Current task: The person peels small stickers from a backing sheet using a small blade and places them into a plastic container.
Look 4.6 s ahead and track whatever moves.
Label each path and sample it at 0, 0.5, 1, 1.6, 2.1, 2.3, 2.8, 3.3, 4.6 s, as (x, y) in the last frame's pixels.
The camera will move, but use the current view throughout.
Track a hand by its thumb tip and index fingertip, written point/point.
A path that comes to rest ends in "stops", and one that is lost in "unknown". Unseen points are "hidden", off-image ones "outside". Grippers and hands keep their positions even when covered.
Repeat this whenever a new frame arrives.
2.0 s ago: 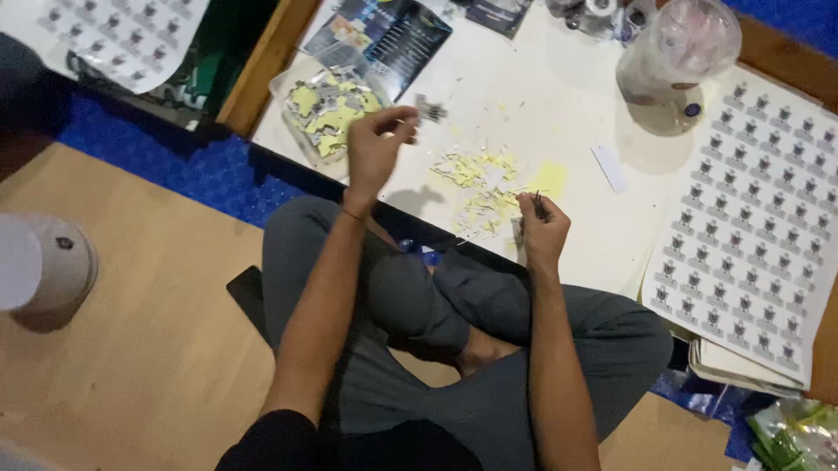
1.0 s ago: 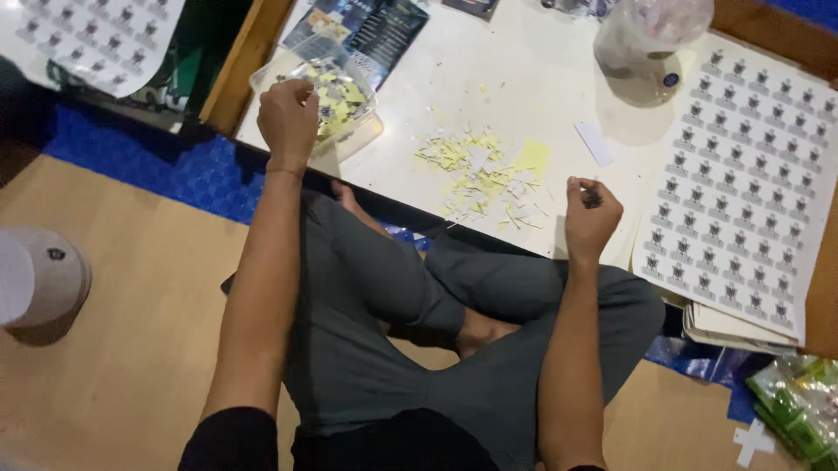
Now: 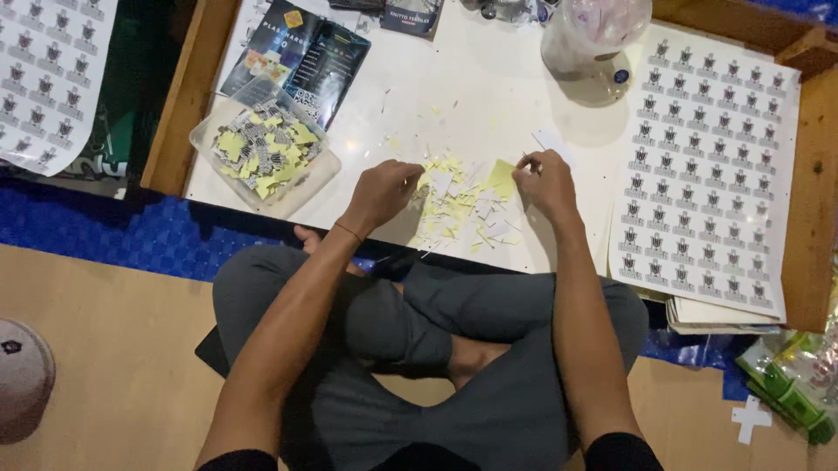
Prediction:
small black snips: (534, 166) (469, 221) (475, 212) (473, 207) (455, 213) stops
square logo sticker with yellow backing: (503, 177) (439, 208) (452, 215) (458, 192) (450, 187) (451, 185) (449, 186) (448, 185) (458, 185)
left hand: (415, 177)/(421, 169) (437, 192)/(424, 175) (440, 217)/(450, 176) (444, 196)/(442, 186) (439, 188)/(437, 178) (445, 190)/(443, 178) (440, 190)/(438, 178) (434, 193)/(433, 183) (445, 197)/(443, 185)
right hand: (515, 172)/(520, 166) (455, 212)/(451, 210) (446, 215)/(452, 204) (453, 203)/(454, 204) (444, 208)/(436, 205) (452, 202)/(440, 208) (456, 198)/(447, 220) (454, 196)/(448, 221) (459, 199)/(465, 176)

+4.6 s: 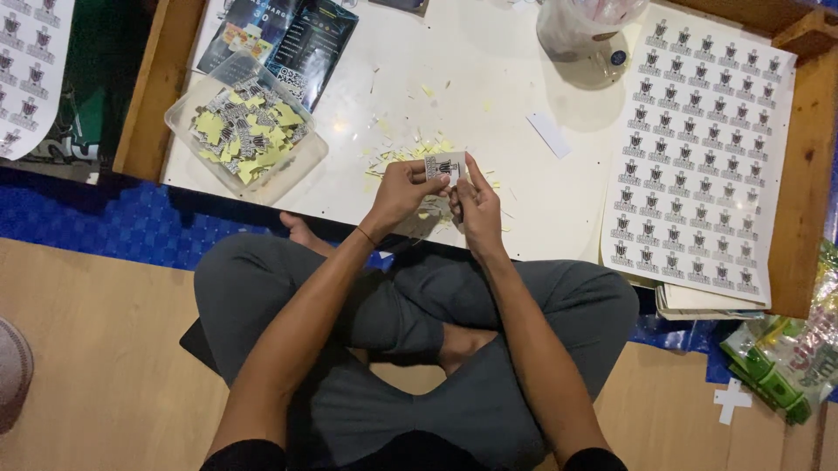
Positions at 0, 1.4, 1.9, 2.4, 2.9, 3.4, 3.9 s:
small black snips: (458, 199) (461, 200) (477, 178) (471, 182) (469, 187) (451, 197) (451, 196)
right hand: (462, 181)/(469, 156) (465, 176)/(468, 155) (468, 177)/(466, 174) (457, 177)/(456, 180) (449, 179)/(447, 184) (455, 177)/(439, 172) (457, 177)/(439, 189)

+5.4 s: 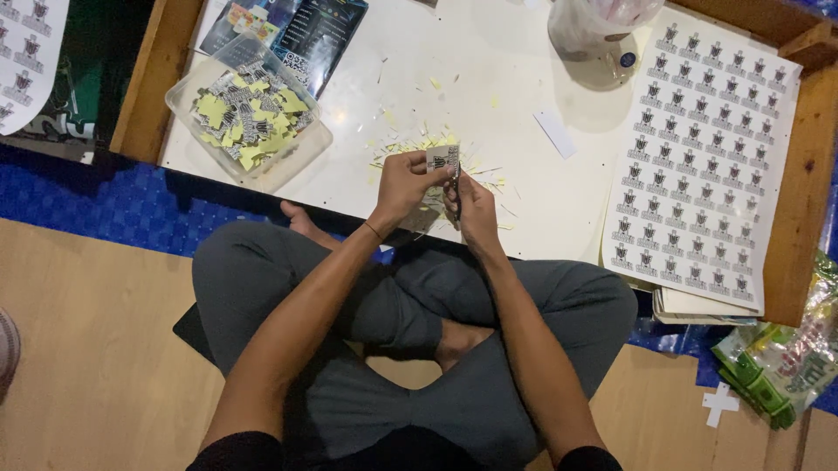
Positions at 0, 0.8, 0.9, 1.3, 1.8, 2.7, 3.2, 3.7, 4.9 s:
small black snips: (456, 194) (457, 194) (457, 194) (456, 193) (456, 190) (458, 191) (459, 191) (460, 192) (477, 176)
left hand: (453, 170)/(447, 156) (454, 171)/(447, 158) (454, 171)/(447, 158) (452, 174)/(447, 160) (453, 167)/(447, 155) (452, 170)/(447, 159) (455, 174)/(450, 164) (458, 175)/(453, 163) (461, 180)/(456, 173)
right hand: (463, 175)/(446, 189) (465, 174)/(446, 187) (465, 174)/(446, 188) (464, 175)/(446, 188) (463, 176)/(445, 174) (463, 174)/(447, 170) (464, 171)/(448, 189) (467, 171)/(454, 192) (464, 173)/(464, 171)

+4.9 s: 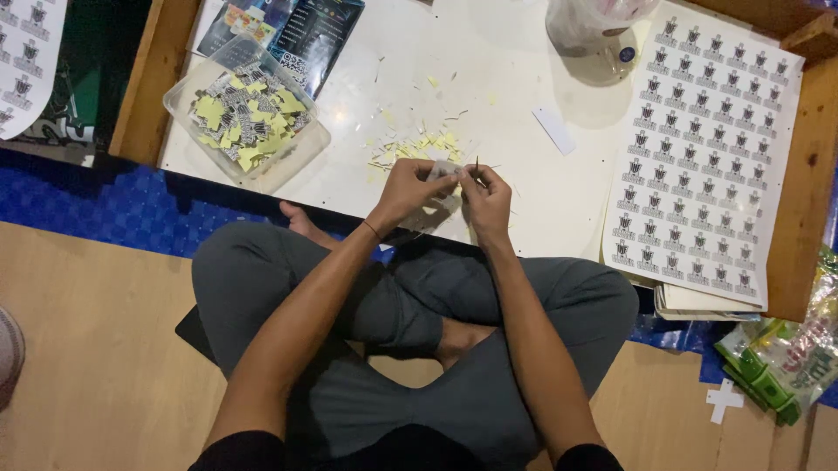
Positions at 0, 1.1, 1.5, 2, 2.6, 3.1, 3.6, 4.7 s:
small black snips: (475, 174) (458, 186) (457, 186) (457, 187) (458, 187) (460, 186) (460, 188) (464, 194)
square logo sticker with yellow backing: (445, 174) (445, 156) (446, 159) (446, 158) (446, 158) (447, 158) (447, 161) (453, 170)
left hand: (459, 178)/(454, 172) (451, 167)/(448, 176) (455, 165)/(448, 182) (458, 164)/(449, 186) (462, 167)/(453, 184) (460, 166)/(455, 178) (463, 165)/(457, 181) (469, 182)/(448, 200)
right hand: (462, 171)/(462, 169) (469, 169)/(449, 188) (468, 167)/(449, 185) (466, 167)/(449, 186) (466, 167)/(450, 186) (469, 169)/(456, 190) (467, 169)/(455, 193) (474, 169)/(461, 168)

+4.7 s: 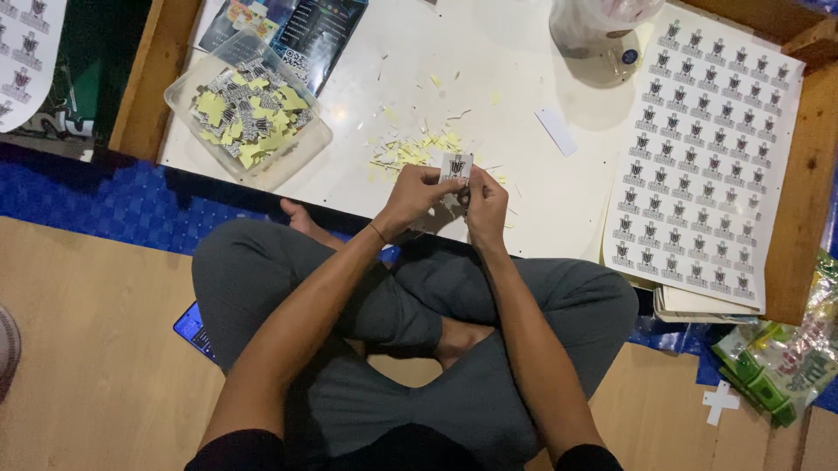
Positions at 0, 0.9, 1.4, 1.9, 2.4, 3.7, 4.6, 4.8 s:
square logo sticker with yellow backing: (456, 170) (443, 160) (438, 153) (442, 154) (446, 153) (450, 162) stops
left hand: (472, 182)/(450, 200) (446, 156)/(445, 154) (440, 157)/(439, 141) (442, 158)/(440, 143) (445, 157)/(442, 145) (454, 166)/(452, 152) (449, 165)/(449, 161) (452, 165)/(452, 160)
right hand: (476, 169)/(464, 167) (453, 174)/(453, 173) (454, 177)/(456, 164) (443, 189)/(450, 169) (473, 166)/(457, 193) (469, 170)/(469, 149) (468, 173)/(463, 159) (468, 171)/(464, 157)

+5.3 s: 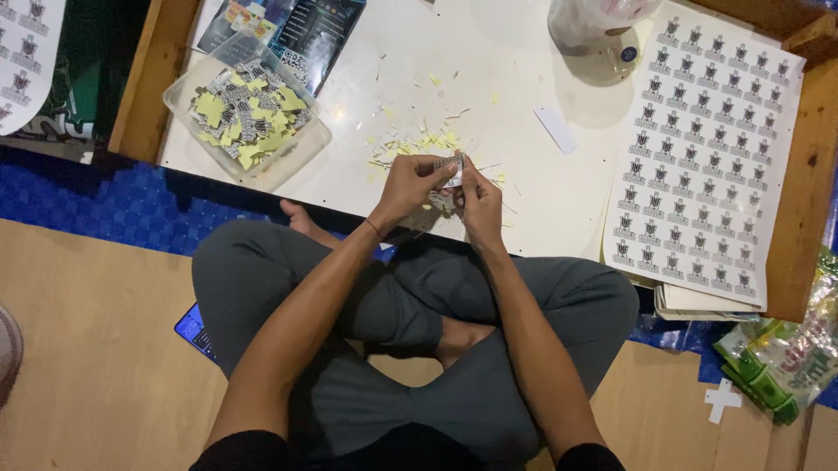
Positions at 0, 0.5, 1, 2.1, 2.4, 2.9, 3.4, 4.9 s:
small black snips: (461, 190) (460, 190) (471, 180) (491, 176) (459, 178) (456, 182) (454, 182) (471, 184)
square logo sticker with yellow backing: (449, 170) (449, 170) (446, 164) (455, 151) stops
right hand: (467, 171)/(464, 155) (467, 170)/(460, 154) (456, 171)/(458, 170) (477, 160)/(477, 159) (463, 166)/(448, 187) (462, 167)/(452, 192) (463, 168)/(448, 188) (466, 164)/(454, 180)

